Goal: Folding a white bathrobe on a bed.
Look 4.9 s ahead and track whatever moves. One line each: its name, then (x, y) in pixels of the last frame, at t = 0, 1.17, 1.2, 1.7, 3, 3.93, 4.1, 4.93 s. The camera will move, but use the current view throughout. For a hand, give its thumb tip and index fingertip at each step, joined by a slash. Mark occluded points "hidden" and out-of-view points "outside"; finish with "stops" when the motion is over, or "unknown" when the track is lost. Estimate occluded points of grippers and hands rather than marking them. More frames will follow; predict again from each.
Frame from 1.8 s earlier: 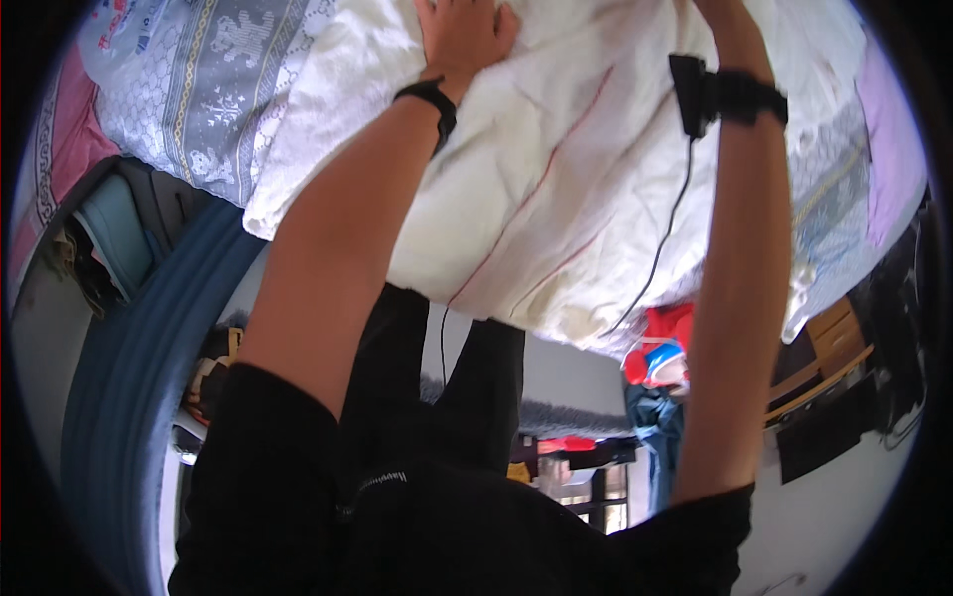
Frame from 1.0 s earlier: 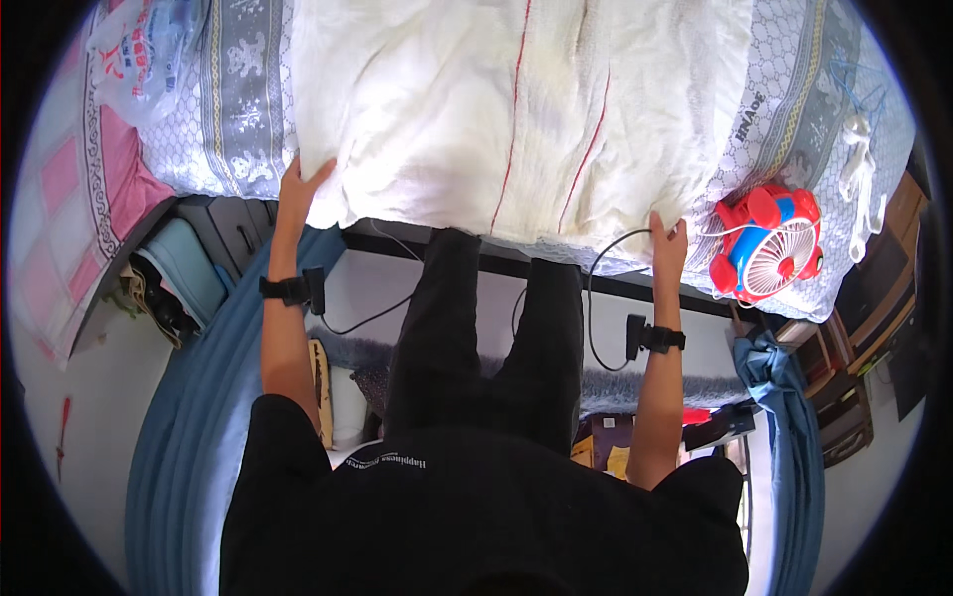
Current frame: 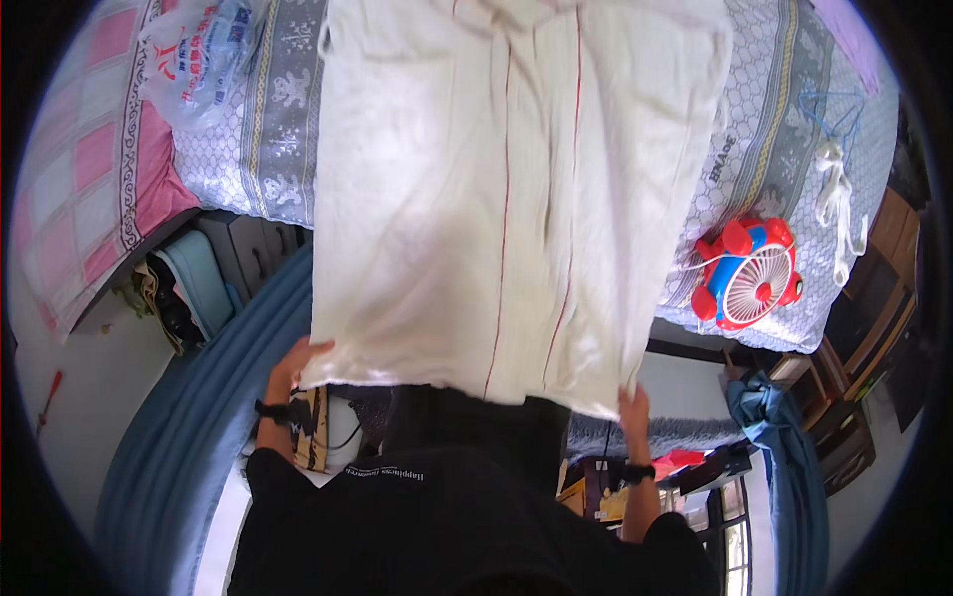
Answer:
white bathrobe with red piping: (506, 201) outside outside outside (340, 73) (437, 75) (442, 75) (421, 62)
left hand: (335, 339)/(334, 336) outside outside outside (189, 115)/(218, 96) (506, 240)/(524, 214) (502, 243)/(522, 225) (469, 129)/(443, 96)
right hand: (622, 386)/(624, 379) (829, 22)/(815, 7) (817, 7)/outside outside (342, 77)/(346, 54) (617, 77)/(591, 84) (619, 89)/(619, 78) (382, 36)/(358, 7)

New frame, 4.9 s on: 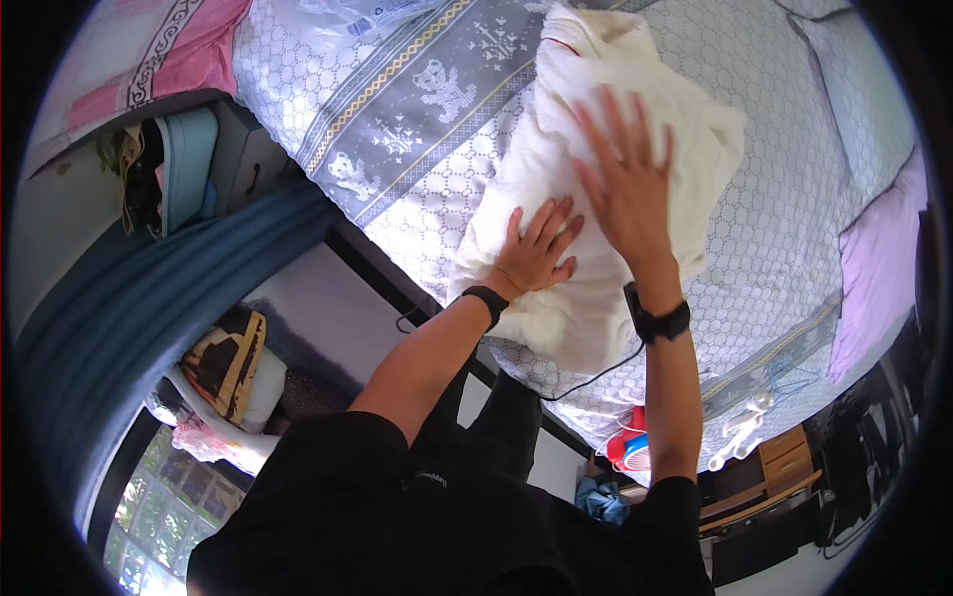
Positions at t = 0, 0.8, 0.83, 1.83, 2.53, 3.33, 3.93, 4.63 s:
white bathrobe with red piping: (596, 194) (607, 211) (608, 210) (660, 428) (605, 311) (572, 321) (550, 355) (626, 373)
left hand: (571, 257)/(576, 218) (533, 167)/(519, 135) (541, 155)/(523, 128) (564, 397)/(571, 327) (499, 353)/(532, 331) (472, 348)/(479, 311) (459, 403)/(460, 383) (571, 322)/(601, 316)
right hand: (599, 156)/(609, 108) (684, 217)/(706, 206) (685, 237)/(697, 224) (667, 491)/(700, 448) (592, 384)/(613, 365) (559, 405)/(586, 392) (544, 429)/(544, 406) (655, 435)/(644, 408)

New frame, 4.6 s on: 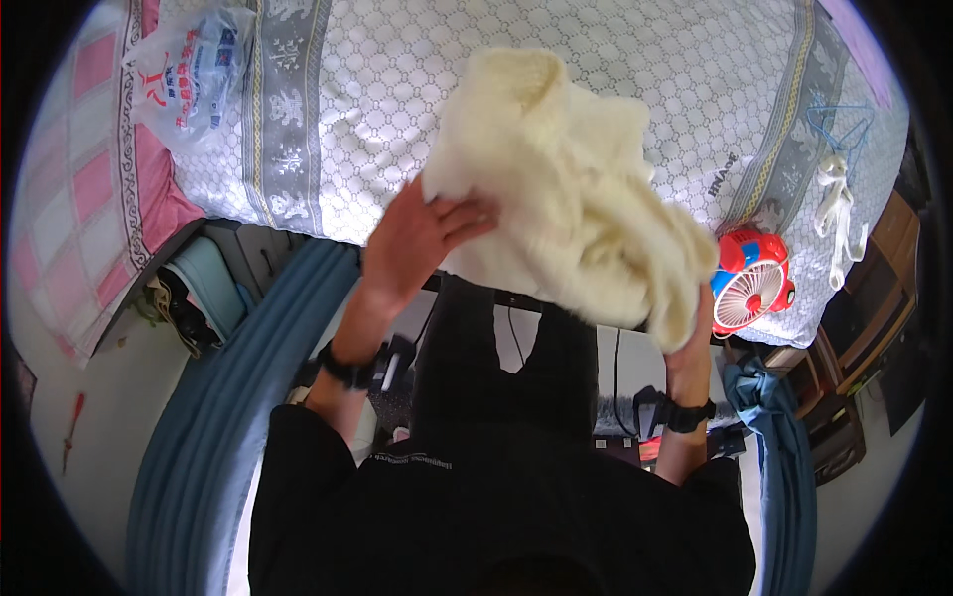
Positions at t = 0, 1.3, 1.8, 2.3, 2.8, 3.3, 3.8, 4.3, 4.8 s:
white bathrobe with red piping: (563, 201) (548, 150) (550, 152) (555, 139) (566, 146) (561, 144) (551, 140) (545, 148) (523, 175)
left hand: (413, 184)/(456, 160) (515, 148)/(493, 90) (546, 138)/(532, 83) (541, 138)/(534, 86) (535, 129)/(529, 79) (542, 134)/(533, 81) (547, 131)/(536, 82) (552, 118)/(542, 74) (479, 169)/(445, 153)
right hand: (688, 261)/(659, 237) (629, 135)/(642, 132) (559, 152)/(586, 109) unknown

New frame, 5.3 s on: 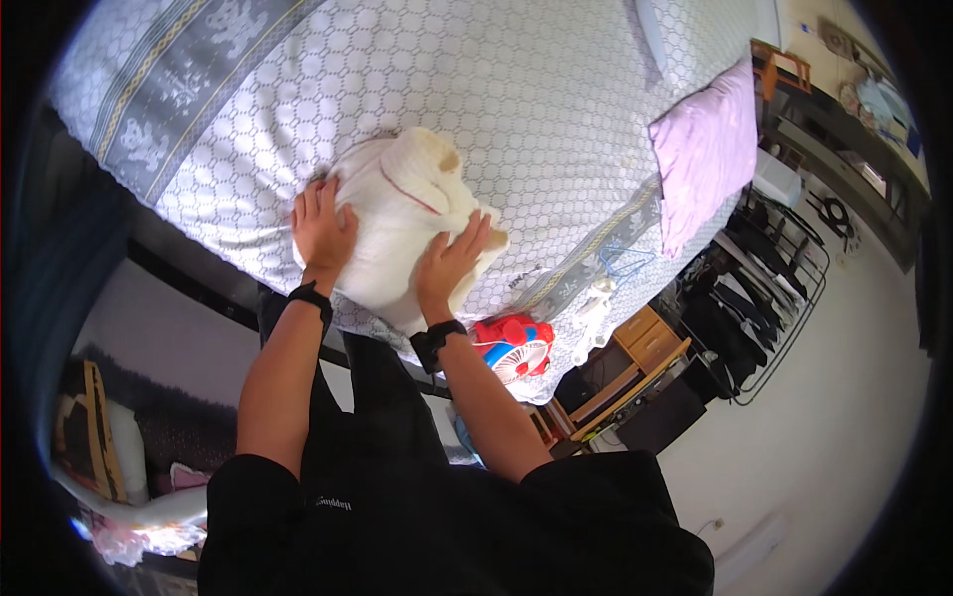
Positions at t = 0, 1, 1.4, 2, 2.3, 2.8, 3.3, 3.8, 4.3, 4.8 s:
white bathrobe with red piping: (399, 226) (400, 218) (413, 221) (417, 228) (439, 268) (439, 268) (439, 268) hidden hidden hidden
clear plastic bag with orange print: hidden hidden hidden hidden hidden hidden (156, 511) (156, 511) (156, 511) (142, 485)
left hand: (346, 207)/(336, 177) (342, 218)/(334, 185) (346, 215)/(339, 182) (332, 166)/(317, 147) (289, 182)/(286, 179) (326, 239)/(318, 224) (424, 399)/(417, 387) (420, 366)/(414, 353) (399, 420)/(392, 410) (418, 382)/(414, 373)
right hand: (442, 232)/(475, 208) (447, 227)/(480, 203) (451, 227)/(482, 207) (457, 242)/(492, 226) (424, 393)/(427, 376) (311, 470)/(311, 460) (269, 475)/(270, 468) (217, 438)/(217, 428) (186, 503)/(177, 499) (157, 478)/(131, 487)

